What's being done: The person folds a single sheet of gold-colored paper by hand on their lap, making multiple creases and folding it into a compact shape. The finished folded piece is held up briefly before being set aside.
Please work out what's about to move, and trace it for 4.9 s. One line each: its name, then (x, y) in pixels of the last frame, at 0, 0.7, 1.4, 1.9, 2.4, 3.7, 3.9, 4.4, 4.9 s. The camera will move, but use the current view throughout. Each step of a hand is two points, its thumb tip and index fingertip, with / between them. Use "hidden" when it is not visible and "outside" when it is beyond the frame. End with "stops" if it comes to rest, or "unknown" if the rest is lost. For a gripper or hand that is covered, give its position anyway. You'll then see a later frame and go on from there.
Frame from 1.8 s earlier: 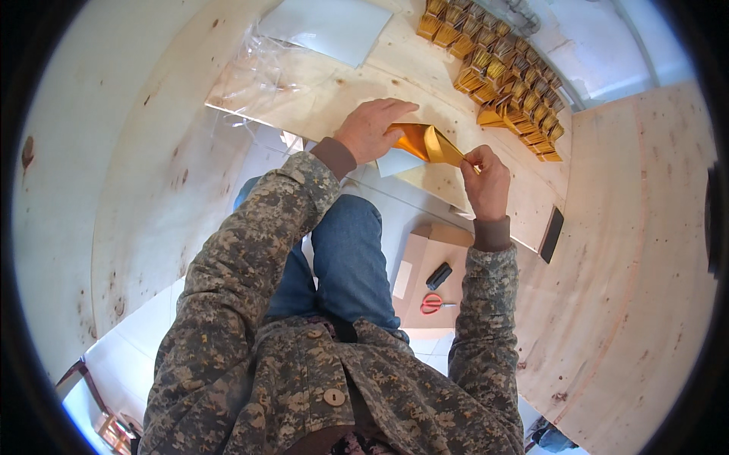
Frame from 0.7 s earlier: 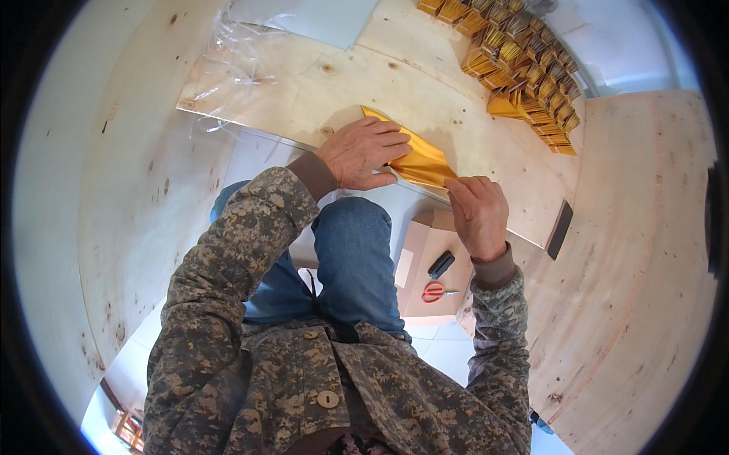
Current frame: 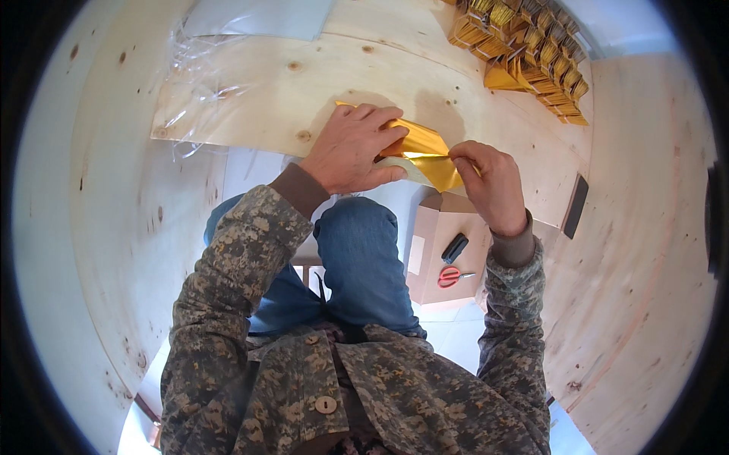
gold foil paper sheet: (412, 142) (404, 152) (390, 142) (397, 142) (402, 142) (396, 140) (397, 141) (400, 140) (403, 139)
left hand: (397, 174)/(403, 133) (398, 185)/(417, 125) (363, 179)/(371, 118) (376, 159)/(368, 151) (392, 154)/(383, 132) (370, 136)/(377, 126) (376, 138)/(388, 125) (385, 152)/(407, 134) (381, 151)/(400, 133)
right hand: (463, 161)/(458, 154) (446, 166)/(431, 134) (446, 160)/(430, 132) (449, 158)/(433, 131) (451, 148)/(434, 133) (450, 146)/(433, 133) (451, 145)/(434, 132) (449, 145)/(434, 133) (431, 161)/(434, 145)

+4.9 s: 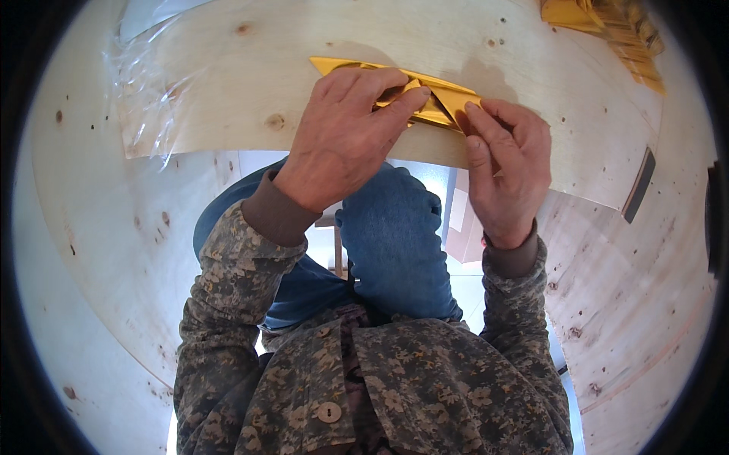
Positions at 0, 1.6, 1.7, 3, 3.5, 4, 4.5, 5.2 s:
left hand: (395, 118)/(421, 91) (391, 119)/(424, 90) (391, 119)/(424, 90) (384, 119)/(421, 90) (386, 119)/(421, 90) (385, 120)/(422, 90) (385, 119)/(419, 89) (417, 111)/(433, 68)
right hand: (469, 133)/(472, 110) (453, 138)/(459, 103) (453, 139)/(459, 103) (449, 140)/(456, 103) (451, 140)/(455, 103) (450, 140)/(456, 103) (445, 141)/(457, 103) (418, 150)/(454, 87)

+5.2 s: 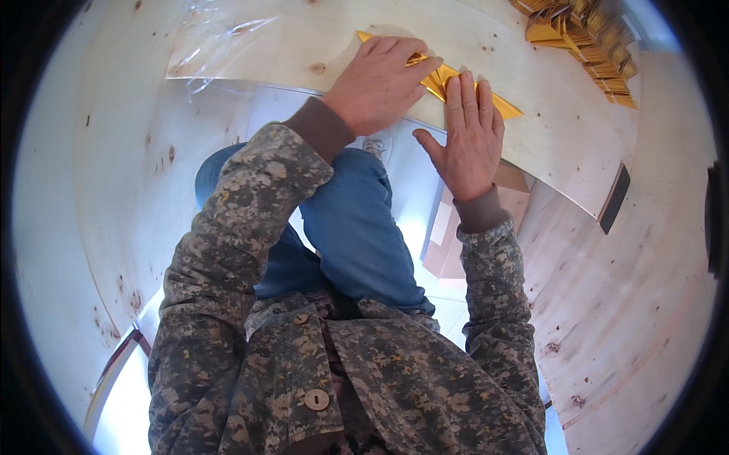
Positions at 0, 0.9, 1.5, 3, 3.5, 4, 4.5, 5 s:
gold foil paper sheet: (439, 81) (431, 70) (431, 70) (432, 70) (420, 55) (418, 54) (420, 63) (420, 59)
left hand: (424, 88)/(440, 59) (464, 148)/(452, 79) (424, 119)/(404, 59) (387, 96)/(388, 37) (370, 140)/(386, 102) (385, 112)/(421, 76) (394, 108)/(402, 87) (393, 99)/(397, 82)
right hand: (418, 129)/(454, 79) (440, 118)/(457, 73) (445, 117)/(457, 71) (443, 117)/(465, 83) (430, 59)/(437, 27) (425, 64)/(424, 27) (465, 103)/(466, 72) (424, 117)/(425, 90)

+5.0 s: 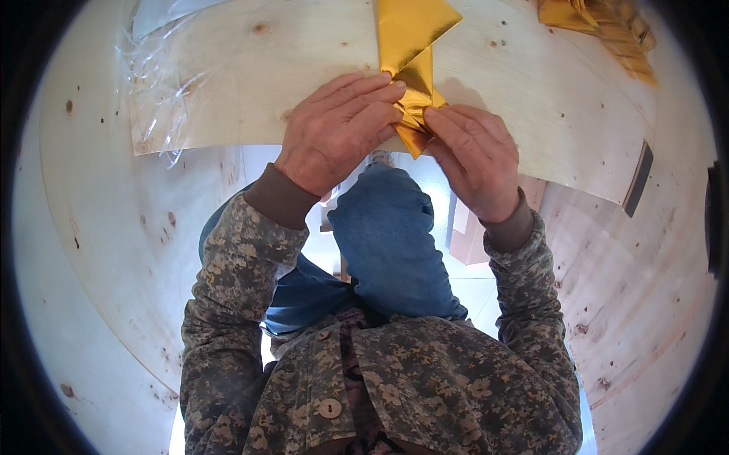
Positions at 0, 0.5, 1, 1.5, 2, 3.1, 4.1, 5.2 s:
gold foil paper sheet: (415, 71) (411, 70) (408, 50) (409, 44) (410, 44) (411, 60) (410, 62) (368, 414)
left hand: (390, 126)/(392, 107) (384, 116)/(394, 105) (396, 115)/(397, 85) (396, 97)/(386, 40) (382, 93)/(395, 60) (368, 85)/(392, 59) (379, 102)/(391, 62) (356, 413)/(343, 397)
right hand: (431, 141)/(428, 115) (437, 128)/(433, 110) (438, 112)/(437, 87) (435, 88)/(425, 55) (437, 87)/(425, 54) (363, 180)/(396, 106) (381, 159)/(397, 105) (434, 422)/(467, 414)

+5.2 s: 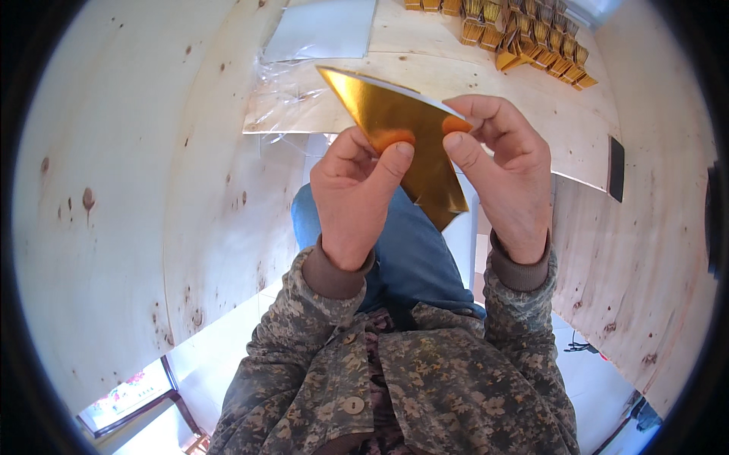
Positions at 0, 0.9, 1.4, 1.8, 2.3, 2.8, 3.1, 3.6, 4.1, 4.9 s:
gold foil paper sheet: (410, 131) (354, 255) (389, 277) (414, 278) (413, 292) (408, 290) (413, 273) (401, 288) (392, 207) (412, 168)
left hand: (403, 149)/(398, 135) (359, 273)/(332, 217) (367, 284)/(336, 203) (375, 259)/(373, 228) (372, 274)/(367, 242) (368, 276)/(365, 246) (357, 258)/(319, 215) (363, 256)/(363, 237) (235, 206)/(252, 204) (301, 144)/(313, 142)
right hand: (443, 137)/(446, 103) (383, 230)/(394, 232) (428, 223)/(441, 229) (445, 198)/(456, 208) (443, 213)/(453, 222) (440, 215)/(447, 224) (421, 231)/(427, 233) (420, 238)/(415, 217) (609, 196)/(541, 144) (512, 173)/(508, 179)

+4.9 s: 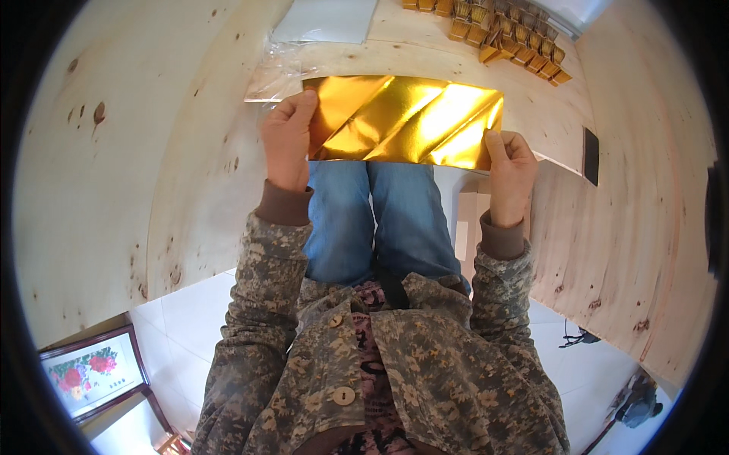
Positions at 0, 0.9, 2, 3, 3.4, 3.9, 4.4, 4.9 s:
gold foil paper sheet: (403, 121) (422, 94) (409, 88) (405, 85) stops
left hand: (308, 93)/(317, 96) (382, 73)/(375, 73) (381, 70)/(373, 72) (381, 97)/(384, 73) (386, 100)/(386, 75) (387, 101)/(386, 74) (386, 98)/(375, 65) (388, 103)/(385, 74)
right hand: (491, 132)/(488, 140) (477, 118)/(477, 110) (404, 112)/(393, 86) (405, 113)/(393, 91) (404, 112)/(395, 91) (405, 109)/(397, 92) (405, 107)/(400, 84) (406, 97)/(411, 64)

